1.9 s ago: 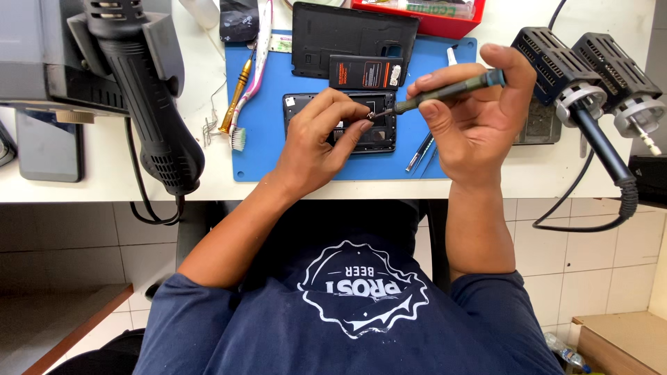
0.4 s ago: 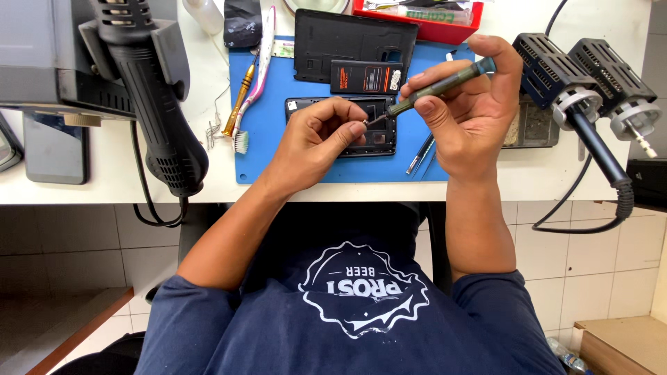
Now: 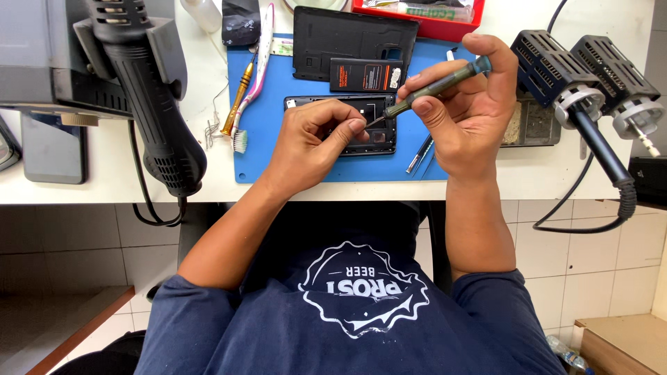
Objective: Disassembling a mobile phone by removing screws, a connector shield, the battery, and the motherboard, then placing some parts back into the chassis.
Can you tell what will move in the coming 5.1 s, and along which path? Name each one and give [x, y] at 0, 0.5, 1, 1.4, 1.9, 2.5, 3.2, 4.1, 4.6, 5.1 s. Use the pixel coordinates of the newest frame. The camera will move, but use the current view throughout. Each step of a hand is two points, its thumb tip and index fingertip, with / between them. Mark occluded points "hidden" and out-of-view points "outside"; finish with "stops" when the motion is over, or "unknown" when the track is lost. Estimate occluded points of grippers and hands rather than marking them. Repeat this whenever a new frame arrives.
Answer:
green screwdriver with blue cap: [432, 90] [436, 86] [465, 72] [485, 69] [413, 61] [417, 44] stops
gold screwdriver: [239, 97] [239, 97] [239, 97] [239, 97] [239, 97] [239, 97] [239, 97] [215, 94] [405, 25] [381, 54]
opened black phone chassis: [341, 125] [342, 125] [343, 126] [343, 125] [336, 122] [282, 122] [323, 127] [324, 131] [341, 118] [342, 117]
left hand: [361, 120]/[362, 133] [356, 118]/[356, 127] [344, 108]/[350, 111] [325, 87]/[339, 87] [329, 109]/[330, 97] [308, 122]/[307, 107] [291, 127]/[296, 126] [294, 126]/[299, 125] [306, 126]/[309, 127] [311, 111]/[315, 110]
right hand: [416, 98]/[465, 46] [418, 94]/[467, 47] [446, 78]/[512, 31] [454, 73]/[553, 28] [389, 69]/[425, 5] [340, 73]/[349, 31] [239, 76]/[252, 82] [242, 74]/[249, 81] [385, 66]/outside [364, 95]/[385, 36]

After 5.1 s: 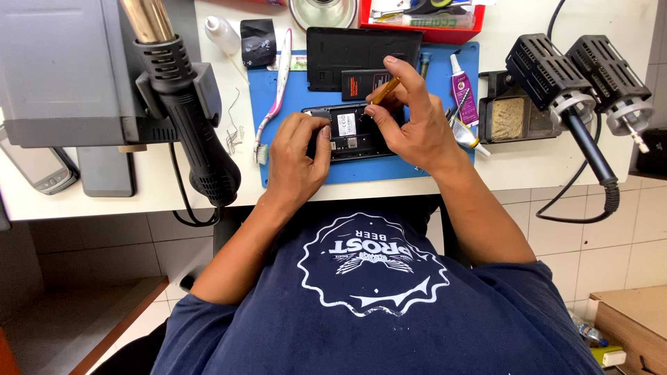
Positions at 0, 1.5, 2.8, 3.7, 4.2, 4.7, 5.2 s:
gold screwdriver: [385, 91] [406, 85] [391, 82] [370, 93] [374, 91] [376, 84] [374, 83]
left hand: [323, 129]/[327, 127] [358, 120]/[358, 119] [329, 114]/[335, 105] [334, 105]/[342, 97] [330, 101]/[352, 83] [322, 95]/[343, 85] [317, 92]/[337, 80]
right hand: [370, 111]/[388, 62] [380, 101]/[428, 42] [373, 97]/[401, 52] [370, 94]/[361, 59] [368, 90]/[360, 63] [364, 91]/[358, 54] [363, 94]/[364, 59]

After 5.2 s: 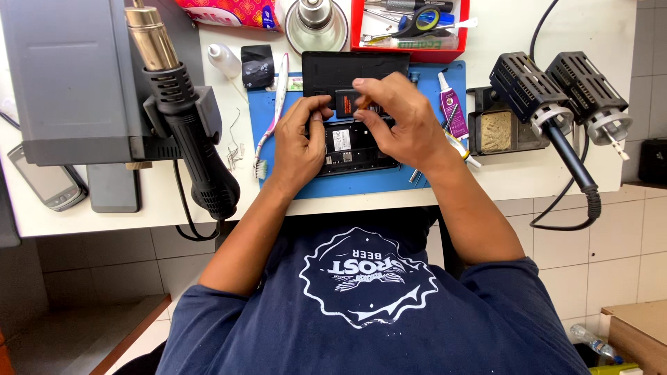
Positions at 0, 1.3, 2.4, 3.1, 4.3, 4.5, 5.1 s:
gold screwdriver: [362, 101] [366, 102] [371, 103] [389, 101] [383, 105] [382, 106] [378, 108]
left hand: [312, 111]/[331, 99] [359, 185]/[330, 115] [350, 180]/[317, 106] [351, 179]/[320, 107] [350, 135]/[347, 133] stops
right hand: [355, 111]/[354, 79] [357, 111]/[358, 80] [367, 117]/[365, 77] [374, 110]/[392, 75] [364, 116]/[394, 69] [363, 116]/[393, 69] [358, 124]/[384, 79]

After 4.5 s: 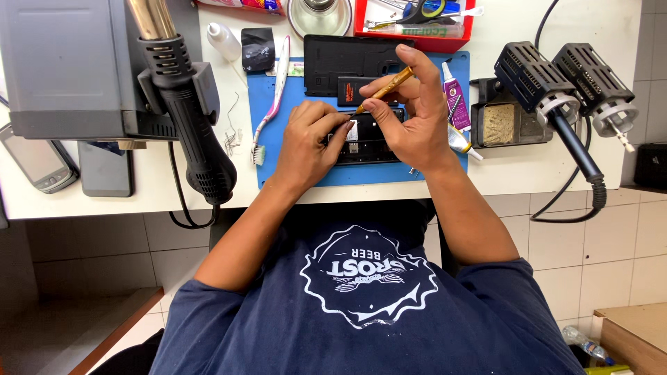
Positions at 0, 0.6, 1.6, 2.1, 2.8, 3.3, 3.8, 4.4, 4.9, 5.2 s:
gold screwdriver: [386, 90] [382, 92] [364, 118] [359, 122] [352, 130] [356, 126] [351, 134] [351, 130] [354, 134] [354, 134]
left hand: [351, 122]/[349, 121] [352, 123]/[350, 122] [315, 120]/[331, 106] stops
right hand: [366, 101]/[398, 51] [361, 109]/[389, 61] [353, 129]/[360, 89] [349, 133]/[350, 100] [348, 134]/[334, 109] [350, 133]/[342, 109] [341, 147]/[332, 119] [342, 141]/[336, 113] [345, 141]/[335, 118] [347, 139]/[336, 123]

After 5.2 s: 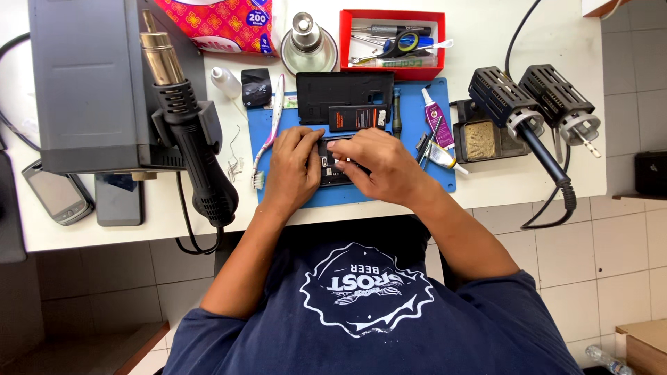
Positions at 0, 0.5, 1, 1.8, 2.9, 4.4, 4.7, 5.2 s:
gold screwdriver: [343, 157] [340, 158] [332, 166] [350, 150] [338, 165] [385, 116] stops
left hand: [312, 144]/[324, 134] [313, 144]/[324, 135] [313, 144]/[325, 133] [315, 142]/[325, 133] [316, 145]/[325, 135] [349, 151]/[347, 146] stops
right hand: [337, 162]/[326, 148] [340, 162]/[328, 148] [332, 165]/[320, 154] [340, 160]/[335, 137] [333, 165]/[328, 157] [369, 122]/[402, 78] stops

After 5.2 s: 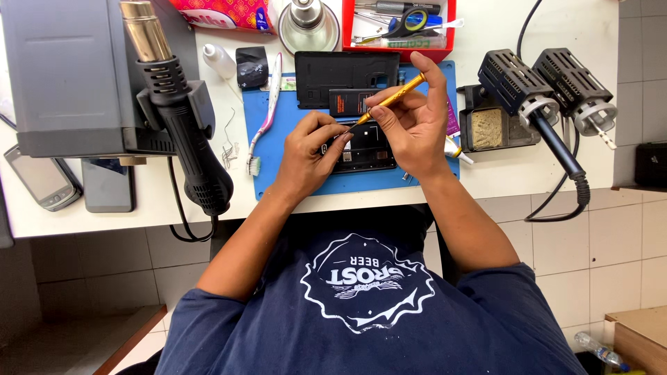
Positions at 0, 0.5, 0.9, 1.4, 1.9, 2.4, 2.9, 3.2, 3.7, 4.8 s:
gold screwdriver: [392, 99] [388, 101] [389, 100] [348, 105] [333, 112] [324, 109] [329, 104] [325, 106] stops
opened black phone chassis: [350, 147] [349, 147] [349, 147] [339, 146] stops
left hand: [348, 134]/[349, 130] [346, 133]/[346, 131] [350, 140]/[342, 124] [295, 120]/[313, 99] [297, 120]/[313, 98] [296, 122]/[313, 98] [299, 122]/[315, 100] stops
right hand: [372, 107]/[410, 58] [369, 112]/[404, 63] [369, 110]/[406, 62] [335, 118]/[345, 78] [324, 122]/[324, 89] [315, 122]/[309, 86] [321, 112]/[310, 78] [322, 116]/[302, 83] [325, 114]/[310, 87] [316, 118]/[305, 93]

